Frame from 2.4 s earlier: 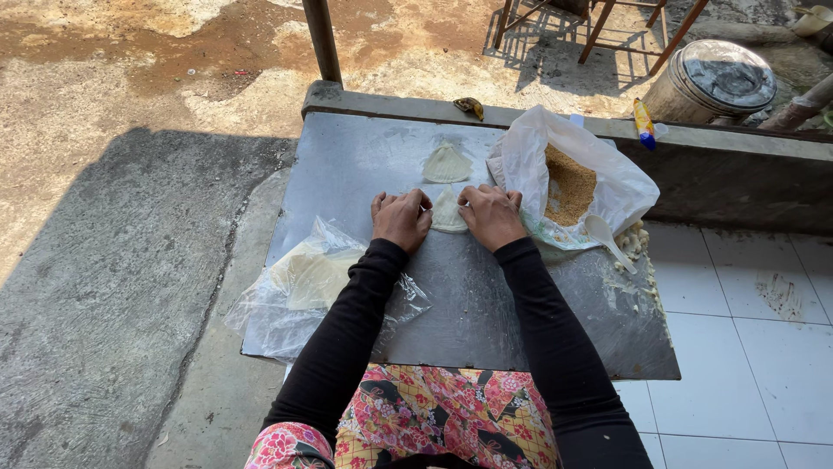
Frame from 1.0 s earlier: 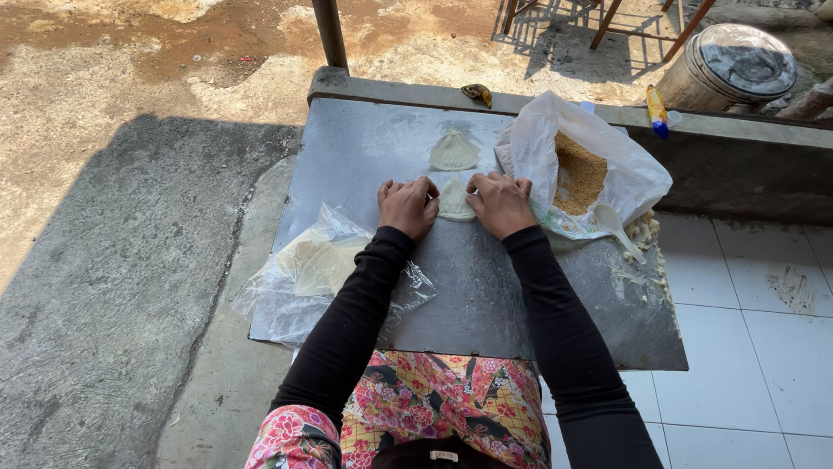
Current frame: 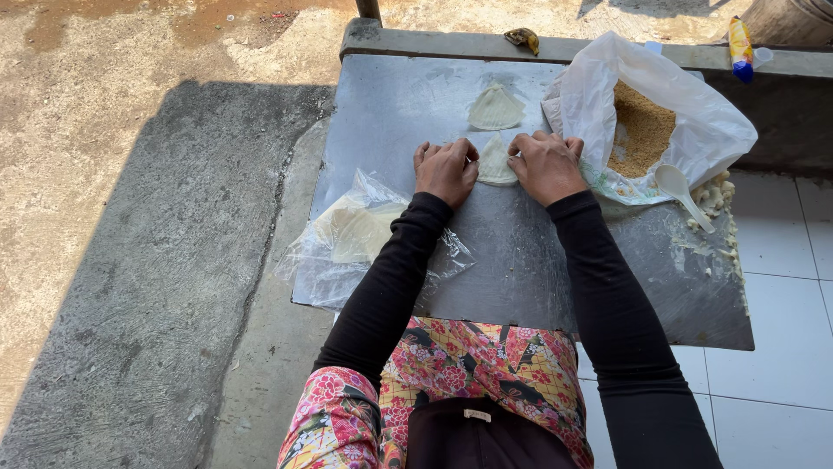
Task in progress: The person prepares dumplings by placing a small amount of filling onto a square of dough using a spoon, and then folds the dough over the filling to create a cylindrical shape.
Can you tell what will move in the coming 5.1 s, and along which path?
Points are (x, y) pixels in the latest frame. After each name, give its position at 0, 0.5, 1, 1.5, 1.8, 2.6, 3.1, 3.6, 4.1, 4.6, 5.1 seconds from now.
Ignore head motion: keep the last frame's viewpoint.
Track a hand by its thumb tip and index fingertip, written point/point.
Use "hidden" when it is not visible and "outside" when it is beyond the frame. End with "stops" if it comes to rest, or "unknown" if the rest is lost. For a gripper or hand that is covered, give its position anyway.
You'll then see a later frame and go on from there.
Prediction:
white plastic spoon: (681, 193) (681, 193) (681, 193) (681, 193) (681, 193) (677, 192) (672, 152) (649, 134) (664, 138) (514, 165) (506, 160)
right hand: (510, 161)/(515, 155) (510, 161)/(514, 155) (508, 164)/(512, 157) (511, 156)/(513, 151) (510, 154)/(513, 150) (690, 221)/(704, 210) (682, 169)/(694, 162) (658, 147)/(663, 144) (686, 157)/(685, 153) (538, 175)/(538, 166) (533, 175)/(529, 165)

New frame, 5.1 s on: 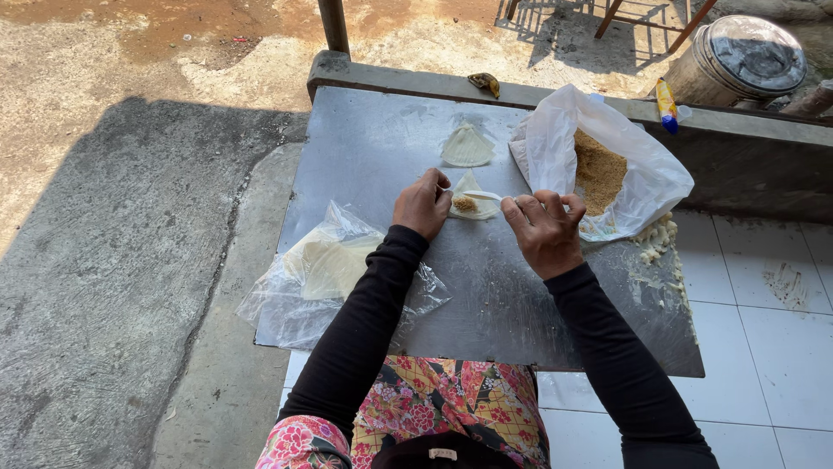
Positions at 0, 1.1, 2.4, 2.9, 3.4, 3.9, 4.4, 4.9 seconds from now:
white plastic spoon: (487, 195) (616, 221) stops
left hand: (447, 192)/(442, 186) (457, 199)/(453, 185) (462, 202)/(459, 197) (461, 203)/(459, 197) (464, 206)/(462, 197) (467, 213)/(459, 203) (465, 211)/(461, 201) (465, 201)/(459, 190)
right hand: (512, 210)/(509, 201) (511, 207)/(502, 200) (484, 201)/(483, 195) (477, 204)/(478, 188) (477, 205)/(476, 193) (478, 212)/(478, 198) (477, 205)/(476, 196) (478, 205)/(478, 198)

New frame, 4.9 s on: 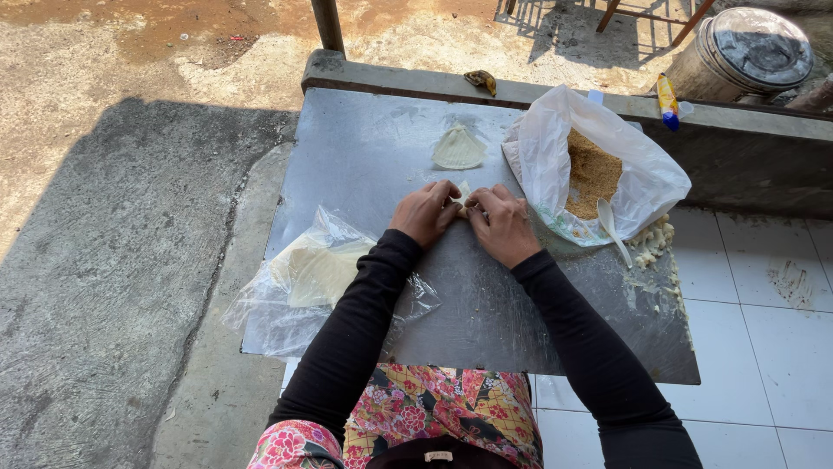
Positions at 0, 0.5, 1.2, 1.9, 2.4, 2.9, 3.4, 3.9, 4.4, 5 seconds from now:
triangular dough wrapper: (462, 198) (461, 199) (459, 194) (458, 194) (459, 192) (459, 202) (457, 188) (460, 190) (467, 188) (485, 189)
left hand: (456, 206)/(451, 195) (452, 203)/(451, 197) (458, 204)/(448, 198) (452, 198)/(446, 196) (455, 200)/(447, 195) (455, 206)/(446, 200) (451, 200)/(451, 183) (454, 195)/(448, 185) (453, 187)/(447, 186) (428, 171)/(427, 167)
right hand: (469, 210)/(470, 204) (464, 216)/(467, 209) (465, 206)/(466, 199) (468, 201)/(466, 194) (466, 198)/(467, 192) (469, 210)/(468, 205) (484, 199)/(464, 174) (471, 192)/(468, 183) (467, 195)/(467, 182) (487, 201)/(492, 181)

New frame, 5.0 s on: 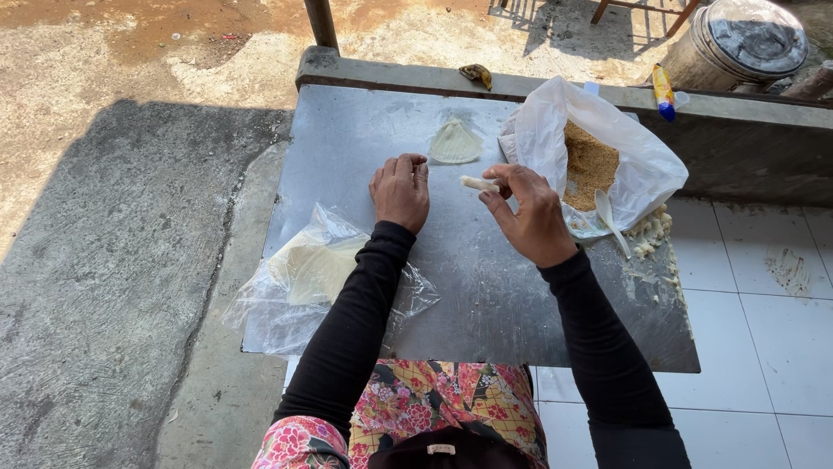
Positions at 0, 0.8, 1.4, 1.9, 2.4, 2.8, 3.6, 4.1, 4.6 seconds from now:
triangular dough wrapper: (454, 145) (454, 145) (454, 145) (459, 139) (500, 174) (459, 216) stops
white plastic spoon: (609, 219) (609, 219) (609, 219) (609, 219) (609, 219) (609, 219) (612, 204) (587, 165) (589, 164)
left hand: (423, 167)/(422, 163) (431, 172)/(430, 167) (420, 170)/(417, 151) (426, 173)/(426, 158) (441, 180)/(442, 174) (446, 188)/(444, 188) (450, 205)/(443, 191) stops
right hand: (482, 196)/(488, 175) (453, 404)/(440, 382) (447, 175)/(457, 153) (468, 138)/(475, 141) (504, 172)/(510, 168) (474, 209)/(477, 198) (624, 222)/(634, 219) (595, 170)/(602, 167) (598, 176)/(603, 172)

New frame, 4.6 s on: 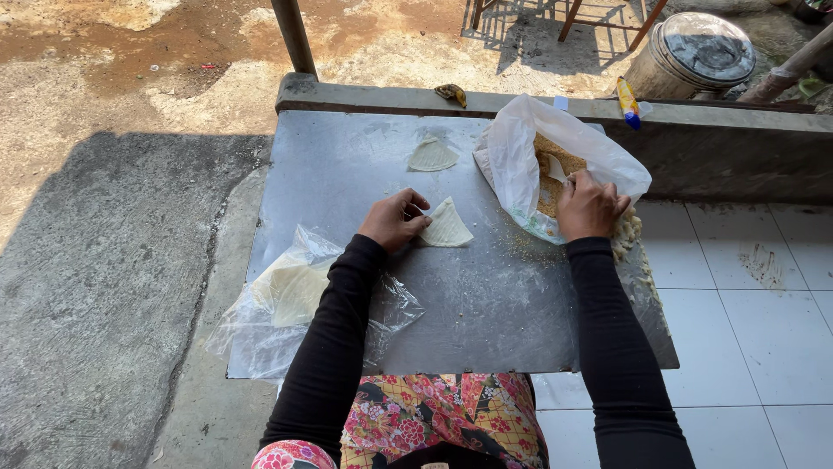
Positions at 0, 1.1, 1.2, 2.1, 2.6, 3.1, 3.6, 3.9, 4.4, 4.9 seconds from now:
white plastic spoon: (561, 173) (469, 220) (463, 222) (600, 189) (557, 194) stops
left hand: (428, 220)/(423, 208) (420, 214)/(419, 207) (419, 215)/(418, 207) (418, 219)/(423, 211) (430, 230)/(429, 216) (431, 233)/(430, 218) (431, 233)/(433, 222) (433, 234)/(435, 228) (438, 235)/(433, 228) (440, 238)/(438, 234)
right hand: (570, 184)/(574, 180) (489, 222)/(490, 216) (481, 227)/(483, 219) (621, 191)/(623, 196) (475, 244)/(474, 231) (454, 239)/(454, 231) (447, 245)/(445, 232) (448, 245)/(442, 232) (441, 251)/(442, 228) (451, 238)/(451, 234)

